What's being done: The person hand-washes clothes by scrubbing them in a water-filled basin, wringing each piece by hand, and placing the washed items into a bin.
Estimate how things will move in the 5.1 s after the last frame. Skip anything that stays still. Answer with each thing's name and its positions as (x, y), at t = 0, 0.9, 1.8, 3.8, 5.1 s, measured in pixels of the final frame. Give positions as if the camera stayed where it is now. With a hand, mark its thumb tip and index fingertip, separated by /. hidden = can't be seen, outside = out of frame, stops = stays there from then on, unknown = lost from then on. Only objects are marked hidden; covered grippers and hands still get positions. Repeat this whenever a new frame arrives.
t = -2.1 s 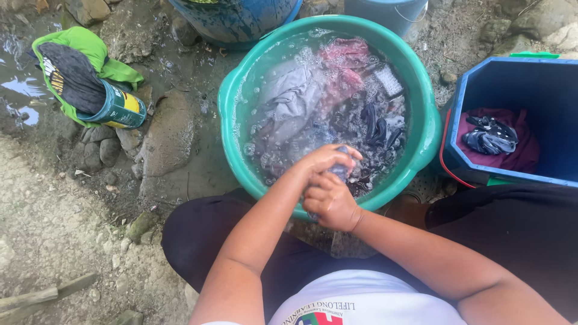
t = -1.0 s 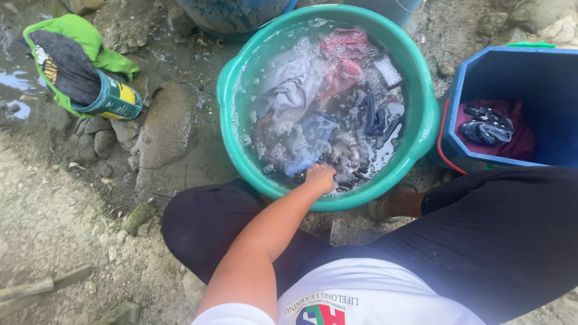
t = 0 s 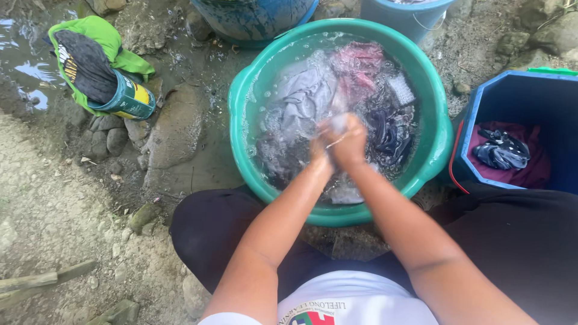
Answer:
black and white patterned garment: (338, 128) (340, 137) (353, 131) (331, 119) (339, 149)
left hand: (337, 135)/(344, 136) (335, 159)/(330, 133) (307, 133)/(309, 119) (284, 93)/(326, 100) (328, 167)/(325, 158)
right hand: (325, 130)/(330, 125) (358, 145)/(362, 123) (408, 114)/(397, 104) (354, 101)/(350, 92) (349, 175)/(349, 142)

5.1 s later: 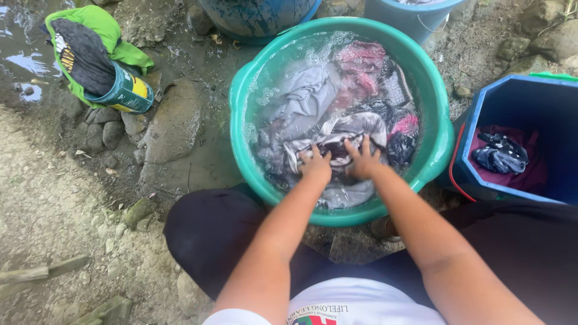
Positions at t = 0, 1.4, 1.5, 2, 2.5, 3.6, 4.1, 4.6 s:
black and white patterned garment: (338, 143) (347, 97) (339, 127) (332, 105) (305, 117) (335, 176) (336, 203) (515, 112)
left hand: (327, 161)/(324, 152) (325, 135)/(316, 118) (318, 134)/(314, 118) (280, 107)/(314, 99) (269, 104)/(294, 88) (358, 153)/(369, 148) (355, 187)/(356, 186) (329, 187)/(329, 179)
right hand: (347, 169)/(348, 137) (396, 64)/(388, 75) (369, 111)/(373, 113) (351, 122)/(353, 101) (331, 152)/(329, 120) (324, 202)/(322, 201) (324, 238)/(319, 235) (527, 89)/(539, 72)

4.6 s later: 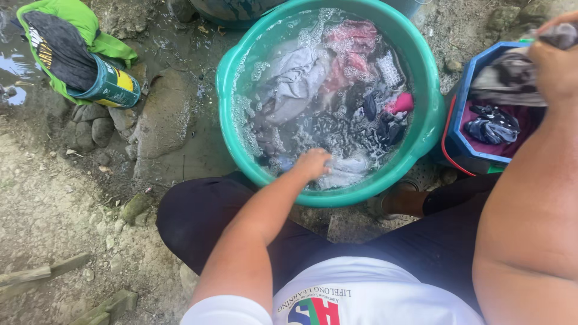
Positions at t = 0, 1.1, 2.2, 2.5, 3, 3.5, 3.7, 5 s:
black and white patterned garment: (510, 77) (526, 105) stops
light grey garment with blue tag: (343, 171) (342, 109) (323, 98) (333, 77) (335, 97) (330, 135) (330, 128) (323, 124)
left hand: (328, 168)/(328, 161) (319, 109)/(322, 110) (332, 131)/(327, 128) (311, 80)/(311, 81) (300, 111)/(297, 100) (315, 150)/(304, 130) (315, 130)/(314, 119) (311, 145)/(298, 133)
right hand: (521, 49)/(532, 31) (312, 118)/(324, 114) (334, 162)/(345, 133) (354, 98)/(354, 86) (376, 103)/(369, 95) (348, 141)/(355, 121) (349, 133)/(358, 120) (338, 146)/(342, 117)

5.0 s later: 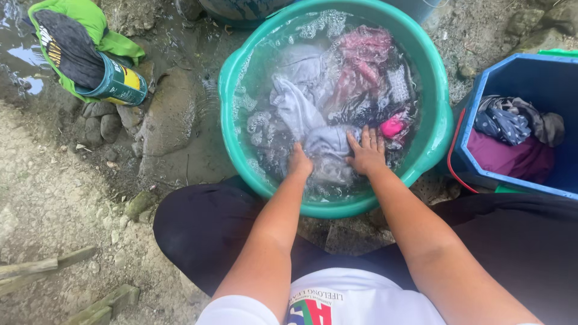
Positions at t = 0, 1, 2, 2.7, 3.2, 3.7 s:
light grey garment with blue tag: (325, 144) (318, 117) (359, 149) (342, 140) (360, 114) (354, 114)
left hand: (316, 157)/(303, 144) (337, 111)/(340, 116) (361, 168)/(357, 149) (300, 121)/(290, 114) (336, 134)/(344, 143) (265, 103)/(261, 100)
right hand: (344, 160)/(348, 131) (329, 125)/(335, 131) (326, 146)/(321, 145) (343, 144)/(341, 142) (333, 139)/(332, 131) (459, 108)/(444, 91)

